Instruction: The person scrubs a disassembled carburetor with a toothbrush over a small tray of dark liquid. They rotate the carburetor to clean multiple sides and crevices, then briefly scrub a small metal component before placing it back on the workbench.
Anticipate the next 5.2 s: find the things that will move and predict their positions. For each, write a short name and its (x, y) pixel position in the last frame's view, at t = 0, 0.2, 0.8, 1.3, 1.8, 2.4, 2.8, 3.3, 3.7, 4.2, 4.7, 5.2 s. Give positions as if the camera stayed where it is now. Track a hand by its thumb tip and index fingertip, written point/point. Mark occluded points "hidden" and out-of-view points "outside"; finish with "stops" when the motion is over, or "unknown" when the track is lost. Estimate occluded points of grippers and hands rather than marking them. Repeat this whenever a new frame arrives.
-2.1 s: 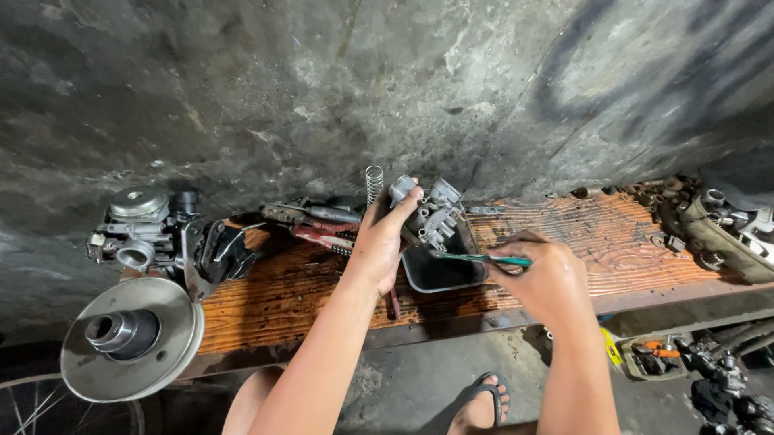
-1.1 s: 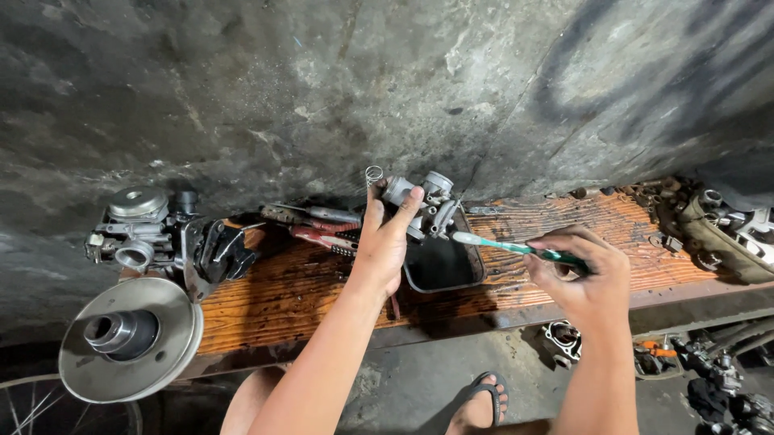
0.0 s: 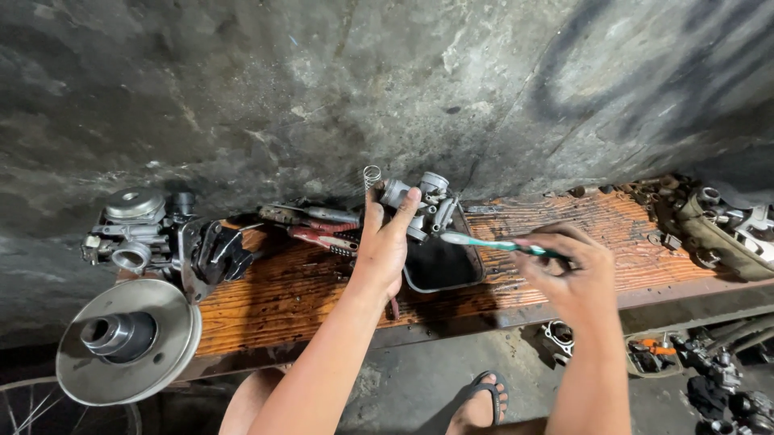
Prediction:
green and white toothbrush: (503, 245) (519, 245) (491, 251) (514, 251) (514, 250) (506, 248) (510, 249) (506, 244) (509, 254) (492, 254) (500, 232) (509, 235)
left hand: (420, 178)/(372, 182) (412, 189)/(382, 171) (408, 184)/(413, 183) (397, 186)/(425, 197) (400, 196)/(434, 194) (391, 187)/(412, 190) (394, 191)/(403, 193) (400, 199)/(404, 191) (399, 192)/(411, 203) (400, 196)/(406, 200) (400, 201)/(411, 206) (405, 201)/(405, 203)
right hand: (513, 254)/(517, 246) (528, 258)/(534, 243) (502, 261)/(503, 252) (526, 273)/(536, 256) (529, 264)/(536, 253) (514, 262)/(514, 248) (529, 274)/(529, 260) (514, 259)/(523, 247) (519, 268)/(528, 256) (500, 267)/(508, 262) (510, 248)/(518, 239) (521, 253)/(529, 249)

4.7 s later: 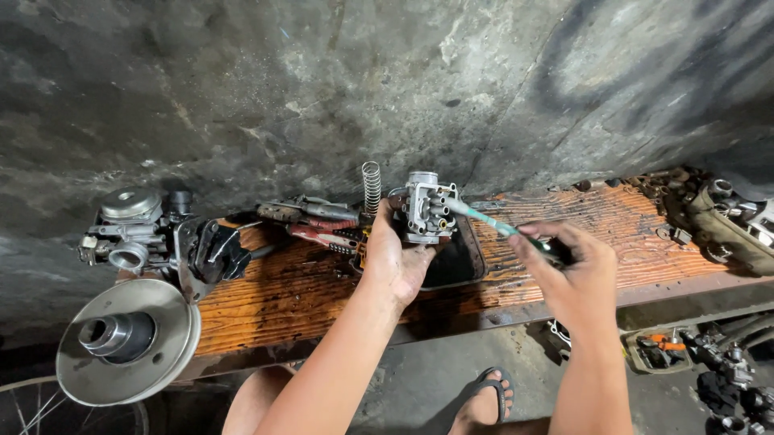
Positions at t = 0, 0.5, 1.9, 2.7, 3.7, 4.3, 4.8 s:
open silver carburetor body: (427, 209) (428, 207) (477, 217) (315, 227) (269, 255) (265, 257) (275, 257)
green and white toothbrush: (499, 226) (509, 229) (531, 208) (356, 206) (294, 236) (433, 172) (491, 198)
left hand: (400, 196)/(412, 201) (404, 196)/(405, 198) (464, 209)/(453, 178) (308, 216)/(301, 180) (293, 252)/(290, 209) (297, 259)/(295, 219) (292, 287)/(300, 213)
right hand: (510, 242)/(518, 233) (521, 248)/(530, 243) (474, 244)/(504, 208) (336, 253)/(358, 205) (291, 288)/(294, 225) (446, 186)/(440, 210) (511, 212)/(518, 215)

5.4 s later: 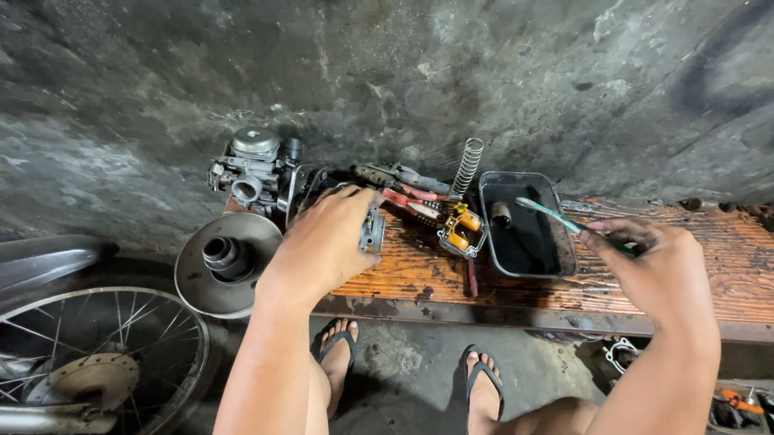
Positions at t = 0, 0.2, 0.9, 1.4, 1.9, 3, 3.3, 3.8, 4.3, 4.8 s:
green and white toothbrush: (568, 224) (571, 220) (562, 216) (563, 220) (557, 221) (592, 235) (598, 237) (590, 239) stops
tiny metal carburetor jet: hidden hidden hidden hidden (527, 201) (533, 217) (536, 221) (531, 221) stops
left hand: (372, 262)/(376, 197) (407, 248)/(406, 176) (398, 229)/(402, 218) (401, 220)/(406, 225) (524, 207)/(525, 197) (533, 228)/(531, 209) (530, 228)/(530, 212) (532, 233)/(528, 208) (530, 237)/(533, 205) (535, 235)/(535, 211)
right hand: (592, 238)/(594, 238) (591, 237)/(590, 228) (584, 230)/(580, 223) (588, 235)/(580, 225) (572, 247)/(571, 228) (601, 255)/(607, 243) (604, 256)/(613, 246) (602, 260)/(610, 252) stops

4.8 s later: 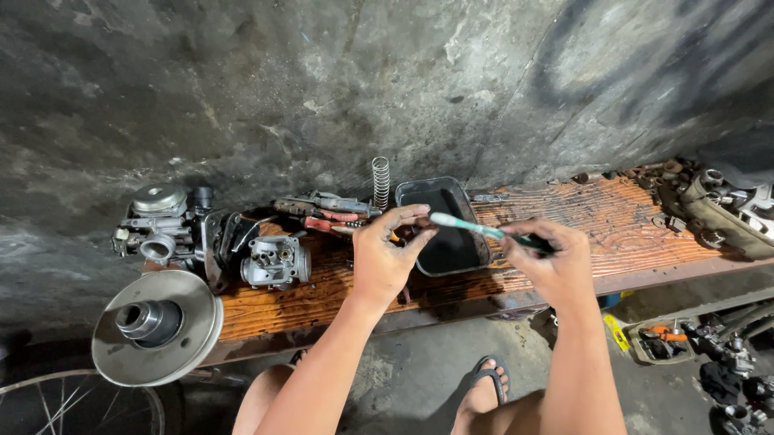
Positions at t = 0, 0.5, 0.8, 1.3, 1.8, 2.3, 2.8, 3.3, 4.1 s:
green and white toothbrush: (486, 230) (492, 222) (487, 230) (496, 224) (477, 230) (462, 228) (444, 227) stops
tiny metal carburetor jet: (432, 224) (435, 216) (434, 220) (434, 218) (441, 222) (446, 229) (451, 234) (412, 219) hidden
left hand: (438, 231)/(432, 209) (434, 226)/(431, 211) (435, 226)/(435, 207) (432, 227)/(433, 209) (440, 231)/(437, 221) (441, 235)/(446, 220) (445, 237)/(449, 230) (405, 229)/(414, 218) (345, 202)/(349, 180)
right hand: (497, 245)/(504, 236) (506, 236)/(513, 227) (501, 240)/(506, 232) (507, 240)/(514, 234) (485, 240)/(485, 228) (454, 235)/(450, 230) (457, 233)/(455, 232) (417, 240)/(420, 232) (348, 234)/(350, 205)

